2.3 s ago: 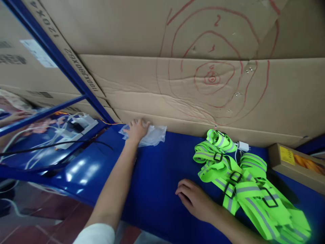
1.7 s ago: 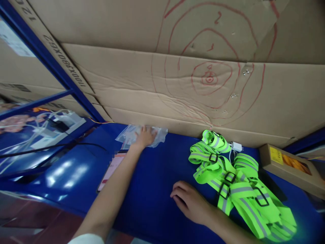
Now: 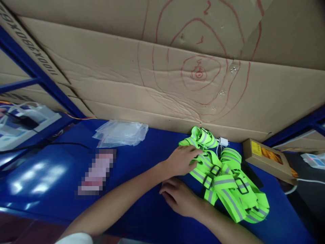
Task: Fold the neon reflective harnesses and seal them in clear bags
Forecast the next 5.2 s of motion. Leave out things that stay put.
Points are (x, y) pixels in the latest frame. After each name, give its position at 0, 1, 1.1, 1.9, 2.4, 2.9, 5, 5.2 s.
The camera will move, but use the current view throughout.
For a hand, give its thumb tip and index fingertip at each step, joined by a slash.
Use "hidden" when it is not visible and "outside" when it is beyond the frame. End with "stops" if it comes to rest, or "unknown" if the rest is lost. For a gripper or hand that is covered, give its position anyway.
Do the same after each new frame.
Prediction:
neon green reflective harness: (190, 146) (160, 146) (160, 147) (157, 165) (153, 160) (157, 171) hidden (175, 219)
left hand: (195, 159)/(203, 152) (174, 162)/(181, 151) (174, 170)/(183, 164) (152, 204)/(156, 188) (140, 193)/(148, 186) (163, 231)/(171, 218) unknown
right hand: (165, 195)/(159, 196) (171, 200)/(163, 198) (175, 197)/(167, 192) (168, 193)/(166, 177) (174, 187)/(172, 170) (174, 215)/(167, 193) unknown

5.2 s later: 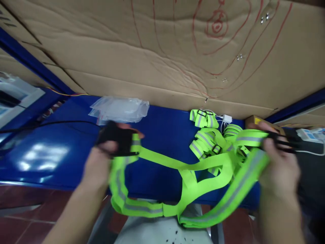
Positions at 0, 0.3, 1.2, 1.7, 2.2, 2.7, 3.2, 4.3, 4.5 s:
neon green reflective harness: (189, 183) (179, 179) (174, 175) (175, 176) (180, 165) (175, 167) (173, 168) (171, 175) (173, 172)
left hand: (115, 138)/(128, 127) (186, 149)/(180, 149) (183, 148)/(180, 152) (178, 152)/(176, 160) (187, 161)/(187, 136) (185, 152)/(188, 144) (183, 156)/(185, 146) (183, 162)/(185, 157) (188, 162)/(188, 158)

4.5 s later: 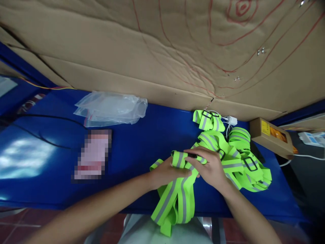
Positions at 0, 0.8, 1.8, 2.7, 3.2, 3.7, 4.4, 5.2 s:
neon green reflective harness: (178, 187) (179, 187) (191, 181) (183, 177) (183, 185) (180, 191) (179, 191) (178, 180)
left hand: (194, 175)/(193, 168) (194, 179)/(193, 175) (198, 192)/(195, 193) (189, 173)/(195, 153) (195, 180)/(194, 177) (195, 187)/(184, 188) (199, 191)/(200, 191) (195, 190)/(192, 190)
right hand: (187, 158)/(186, 154) (189, 160)/(183, 148) (198, 155)/(195, 149) (199, 153)/(199, 141) (192, 147)/(188, 143) (179, 179)/(177, 148) (179, 179)/(177, 151) (187, 159)/(189, 162)

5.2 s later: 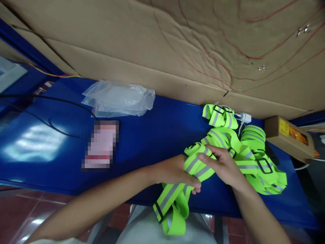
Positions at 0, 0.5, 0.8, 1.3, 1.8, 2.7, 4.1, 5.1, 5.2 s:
neon green reflective harness: (187, 178) (193, 174) (194, 173) (193, 188) (180, 145) (185, 143) (190, 160) (189, 154) (189, 155)
left hand: (205, 189)/(201, 189) (199, 194)/(201, 187) (206, 187)/(199, 142) (203, 186)/(208, 174) (185, 132)/(178, 125) (189, 140)/(184, 128) (184, 133)/(178, 126) (191, 138)/(183, 133) (191, 137)/(183, 133)
right hand: (198, 156)/(199, 160) (203, 149)/(202, 163) (198, 146)/(197, 151) (194, 148)/(185, 156) (190, 162)/(193, 149) (198, 158)/(193, 161) (191, 154)/(192, 164) (203, 148)/(198, 147) (203, 149)/(201, 146)

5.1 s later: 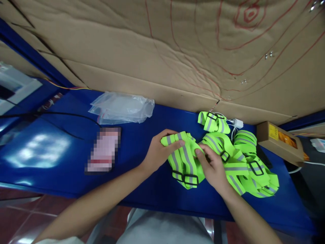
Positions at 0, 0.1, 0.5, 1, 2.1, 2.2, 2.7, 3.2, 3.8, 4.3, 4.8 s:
neon green reflective harness: (184, 157) (184, 157) (186, 161) (186, 163) (186, 169) (186, 169) (183, 160) (186, 159) (180, 154) stops
left hand: (185, 142)/(179, 138) (185, 141)/(179, 138) (190, 147)/(182, 140) (193, 156)/(186, 142) (187, 148)/(180, 141) (184, 145)/(181, 140) (193, 167)/(188, 142) (195, 163)/(186, 149) (191, 165)/(191, 144) (191, 163)/(192, 153) unknown
right hand: (196, 151)/(193, 151) (196, 152)/(195, 149) (193, 153)/(193, 162) (196, 157)/(193, 162) (190, 150)/(190, 144) (187, 151)/(187, 144) (192, 152)/(193, 143) (186, 151)/(187, 139) (177, 139)/(180, 130) (174, 143)/(176, 135) (168, 149)/(172, 138)

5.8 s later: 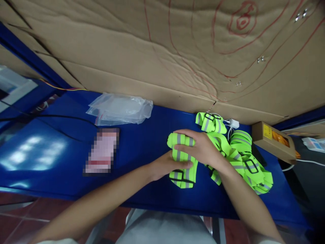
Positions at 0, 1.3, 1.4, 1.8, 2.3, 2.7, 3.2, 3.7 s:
neon green reflective harness: (183, 156) (183, 142) (182, 143) (181, 144) (179, 151) (180, 156) (193, 159) (190, 159)
left hand: (195, 166)/(195, 159) (182, 165)/(179, 165) (181, 163)/(177, 162) (182, 163)/(183, 160) (184, 165)/(184, 161) (186, 171)/(191, 163) (189, 177)/(185, 182) (189, 170)/(184, 177)
right hand: (175, 145)/(173, 134) (182, 134)/(182, 130) (183, 134)/(182, 130) (182, 131)/(177, 132) (180, 137)/(173, 134) (177, 149)/(178, 135) (198, 150)/(193, 145) (194, 145)/(189, 142)

